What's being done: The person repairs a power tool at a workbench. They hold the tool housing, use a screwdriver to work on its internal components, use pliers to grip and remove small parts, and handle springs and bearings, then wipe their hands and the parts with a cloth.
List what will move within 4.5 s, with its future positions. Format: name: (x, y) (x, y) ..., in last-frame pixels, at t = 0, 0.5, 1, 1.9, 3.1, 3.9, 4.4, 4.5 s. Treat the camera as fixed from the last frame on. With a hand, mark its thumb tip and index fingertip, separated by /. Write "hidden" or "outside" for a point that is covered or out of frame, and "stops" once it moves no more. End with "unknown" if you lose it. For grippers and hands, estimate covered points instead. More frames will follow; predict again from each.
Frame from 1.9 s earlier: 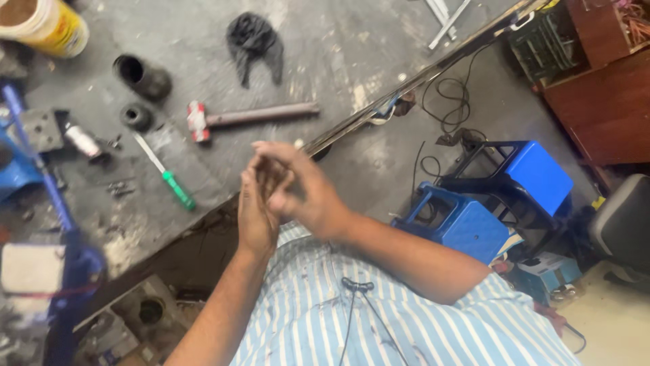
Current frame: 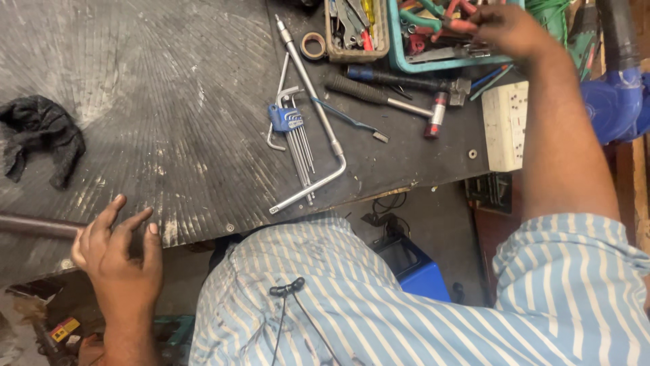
red-handled pliers: (462, 20) (388, 41) (299, 65) outside hidden hidden hidden hidden
left hand: (156, 229)/(148, 218) (147, 230)/(141, 218) (100, 303)/(74, 276) outside unknown

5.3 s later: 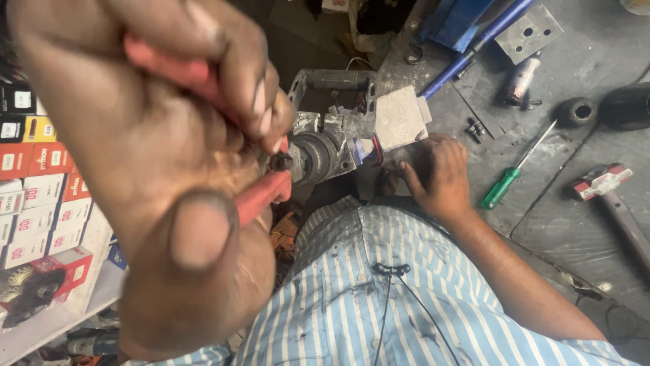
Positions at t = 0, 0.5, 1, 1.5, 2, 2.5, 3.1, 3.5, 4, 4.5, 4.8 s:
red-handled pliers: (259, 173) (249, 199) (292, 191) (279, 203) (274, 228) (291, 220) (290, 179) (268, 190) (273, 172) (280, 152) (284, 139)
right hand: (405, 166)/(422, 143) (405, 167)/(422, 143) (405, 169)/(420, 145) (405, 170)/(420, 148) (406, 169)/(421, 148) (407, 167)/(420, 146) (411, 176)/(427, 154) (503, 180)/(521, 168) (450, 213)/(491, 193) (500, 185)/(552, 177) (493, 187)/(530, 155)

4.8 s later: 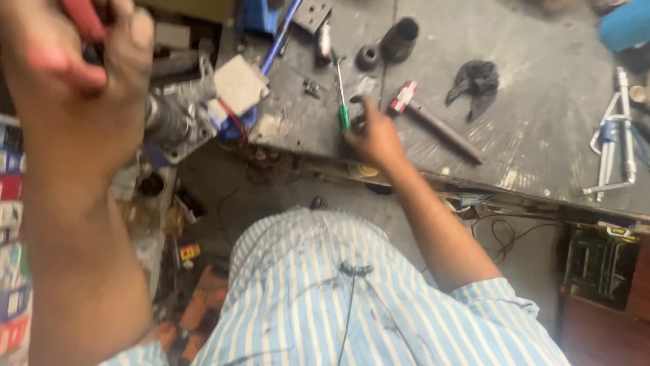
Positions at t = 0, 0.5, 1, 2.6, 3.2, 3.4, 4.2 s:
red-handled pliers: (76, 51) (102, 37) (110, 63) (62, 13) (71, 61) (45, 50) outside
green-handled screwdriver: (342, 102) (131, 14) (98, 17) (60, 131) (43, 133) stops
left hand: (143, 41)/(100, 49) (150, 36)/(110, 39) (155, 94)/outside (80, 144)/(83, 110) (36, 158)/(43, 126) (36, 158)/(41, 125) (22, 161)/(31, 128)
right hand: (344, 133)/(355, 98) (183, 41)/(180, 17) (113, 71)/(114, 9) (90, 67)/(82, 11) (100, 69)/outside (48, 28)/outside outside/(55, 13)

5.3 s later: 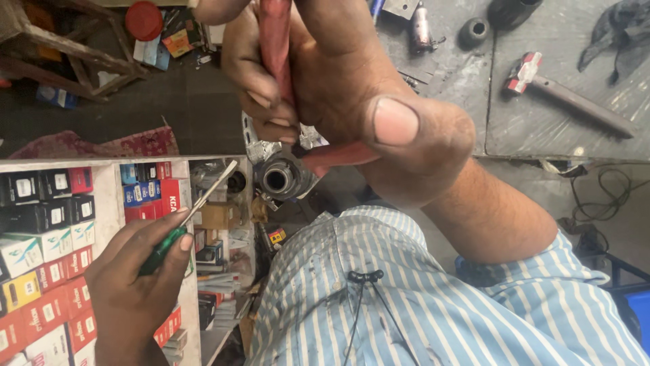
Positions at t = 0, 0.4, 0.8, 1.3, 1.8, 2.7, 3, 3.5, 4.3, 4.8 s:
red-handled pliers: (303, 132) (308, 141) (307, 139) (271, 127) (293, 179) (348, 174) (342, 180) (336, 179) (326, 178) (291, 184)
green-handled screwdriver: (186, 222) (187, 223) (188, 221) (185, 220) (222, 212) (236, 205) (247, 208) (231, 221) (249, 225) (251, 238)
left hand: (188, 236)/(176, 211) (191, 236)/(180, 212) (192, 235)/(181, 209) (191, 234)/(181, 207) (206, 239)/(207, 214) (200, 250)/(218, 215) (184, 269)/(223, 222) (191, 268)/(236, 213) (215, 280)/(243, 233) (223, 312)/(244, 256)
right hand: (265, 132)/(266, 33) (276, 137)/(279, 43) (284, 145)/(293, 51) (226, 206)/(253, 93) (294, 224)/(311, 114) (370, 179)/(378, 102) (362, 206)/(377, 123) (344, 215)/(368, 127) (337, 195)/(360, 112) (289, 201)/(313, 112)

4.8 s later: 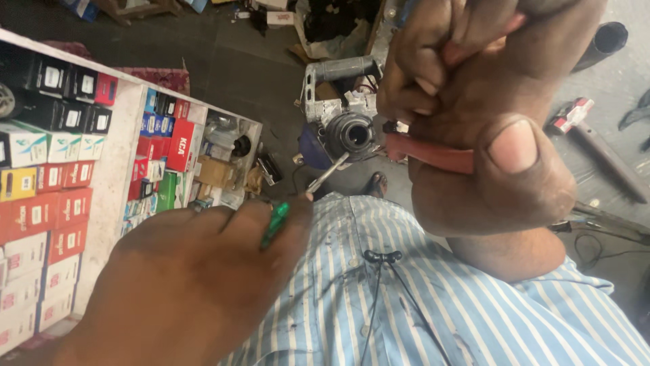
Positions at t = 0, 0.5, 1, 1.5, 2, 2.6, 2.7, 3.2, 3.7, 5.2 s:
red-handled pliers: (427, 142) (416, 138) (417, 140) (416, 127) (441, 128) (439, 97) (445, 94) (441, 75) (442, 95) (435, 89)
green-handled screwdriver: (303, 195) (341, 168) (332, 196) (323, 198) (331, 172) (330, 189) (328, 185) (326, 176) (347, 184) (324, 179)
left hand: (257, 257)/(292, 210) (346, 265)/(339, 258) (325, 221)/(305, 215) (298, 243)/(314, 192) (306, 256)/(315, 181) (307, 233)/(325, 185) (305, 218)/(325, 179) (311, 210)/(334, 169) (330, 246)/(339, 195) (314, 224)/(326, 182)
right hand: (467, 150)/(451, 83) (486, 129)/(459, 68) (493, 119)/(441, 76) (526, 66)/(418, 76) (577, 64)/(444, 88) (544, 51)/(425, 84) (547, 46)/(429, 80) (488, 53)/(428, 72) (467, 75)/(421, 106) (521, 52)/(448, 56)

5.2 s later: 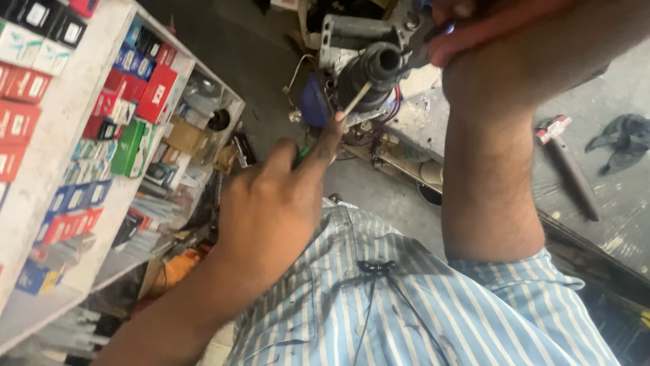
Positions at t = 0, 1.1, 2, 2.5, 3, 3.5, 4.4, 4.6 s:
red-handled pliers: (467, 36) (494, 44) (487, 68) (508, 52) (516, 71) outside (492, 101) (484, 78)
green-handled screwdriver: (331, 124) (336, 82) (294, 98) (299, 94) (315, 76) (267, 91) (288, 54) (296, 41)
left hand: (309, 173)/(335, 124) (306, 126)/(338, 83) (273, 114)/(300, 85) (266, 117)/(303, 88) (300, 90)/(321, 70) (253, 107)/(266, 88) (245, 73)/(293, 47) (256, 55)/(303, 39)
right hand: outside/(483, 8) outside outside/(538, 3) outside outside outside (456, 119)/(505, 69) (456, 109)/(495, 86)

